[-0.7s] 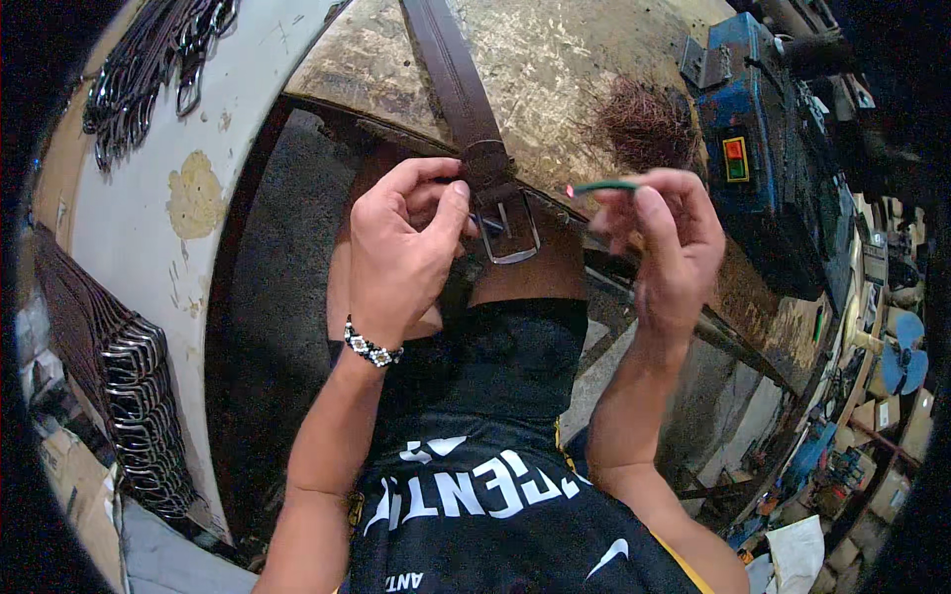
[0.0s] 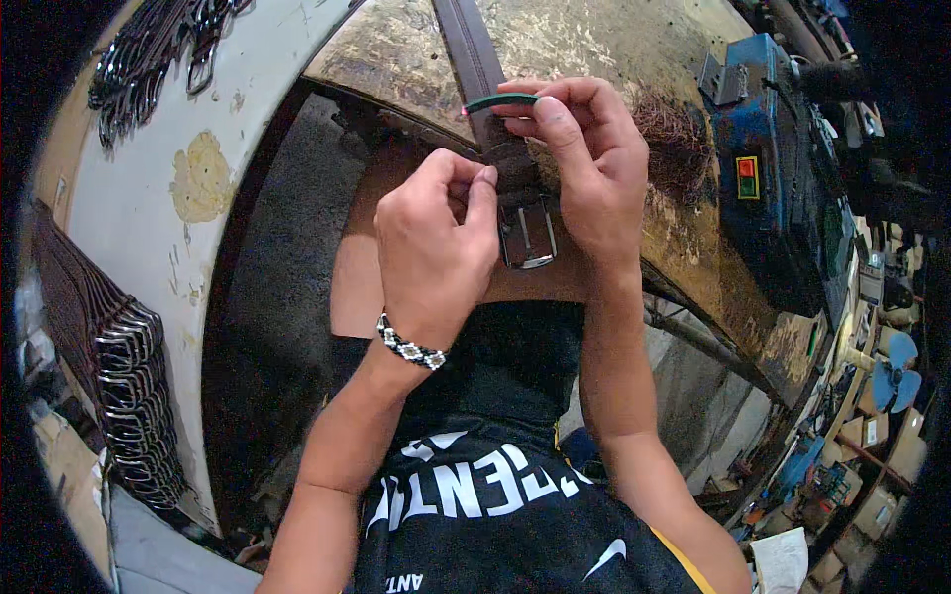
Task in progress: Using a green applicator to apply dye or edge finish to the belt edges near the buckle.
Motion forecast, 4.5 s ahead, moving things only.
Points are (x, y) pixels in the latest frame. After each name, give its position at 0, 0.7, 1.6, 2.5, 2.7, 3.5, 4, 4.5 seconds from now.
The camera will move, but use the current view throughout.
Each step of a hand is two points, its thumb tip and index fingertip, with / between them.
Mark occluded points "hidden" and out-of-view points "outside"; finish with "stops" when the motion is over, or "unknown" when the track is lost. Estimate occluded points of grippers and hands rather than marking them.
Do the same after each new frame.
green curved applicator tool: (502, 99) (504, 104) (616, 154) (561, 187) (560, 187) (522, 161) (507, 163) (522, 180)
left hand: (487, 174)/(477, 184) (478, 195)/(471, 200) (492, 200)/(501, 186) (475, 196)/(474, 187) (476, 198)/(475, 189) (456, 195)/(454, 187) (454, 197)/(454, 189) (452, 214)/(450, 206)
right hand: (542, 97)/(534, 92) (547, 101)/(537, 99) (654, 164)/(643, 155) (590, 195)/(594, 189) (590, 195)/(593, 189) (560, 169)/(563, 163) (539, 169)/(545, 161) (553, 183)/(560, 176)

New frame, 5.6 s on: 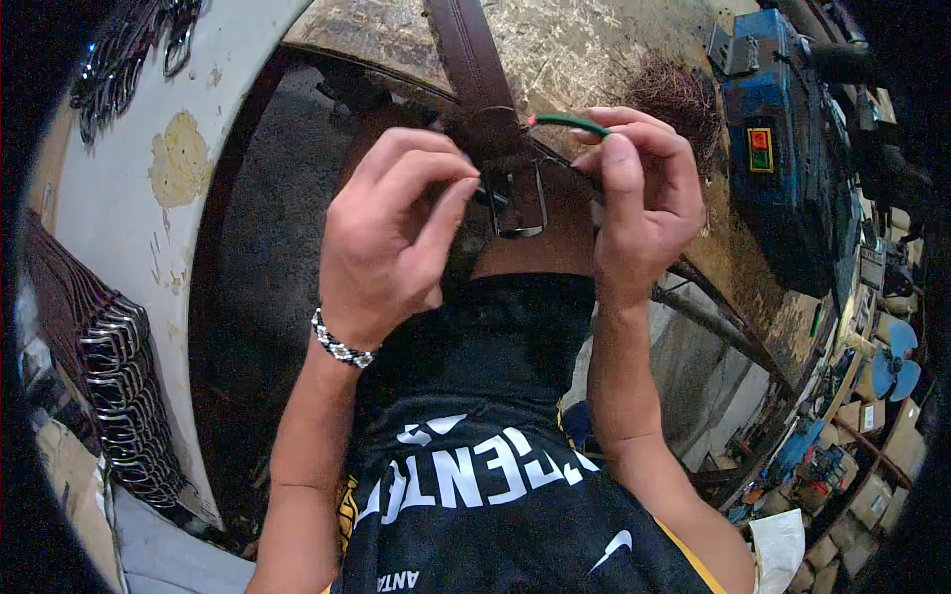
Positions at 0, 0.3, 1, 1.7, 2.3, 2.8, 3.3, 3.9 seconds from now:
green curved applicator tool: (572, 120) (621, 99) (549, 118) (555, 116) (570, 122) (609, 100) (634, 105) hidden
brown leather belt with metal buckle: (486, 92) (486, 92) (486, 92) (486, 92) (486, 92) (486, 92) (479, 27) outside
left hand: (464, 183)/(461, 172) (542, 148)/(544, 140) (453, 131)/(447, 117) (451, 126)/(449, 112) (695, 12)/(692, 2) (508, 100)/(453, 70) (545, 165)/(443, 109) (499, 210)/(528, 188)
right hand: (602, 138)/(606, 131) (660, 122)/(657, 112) (585, 129)/(590, 126) (589, 130)/(593, 127) (590, 128)/(596, 125) (643, 118)/(632, 111) (655, 120)/(646, 108) (561, 58)/(518, 51)

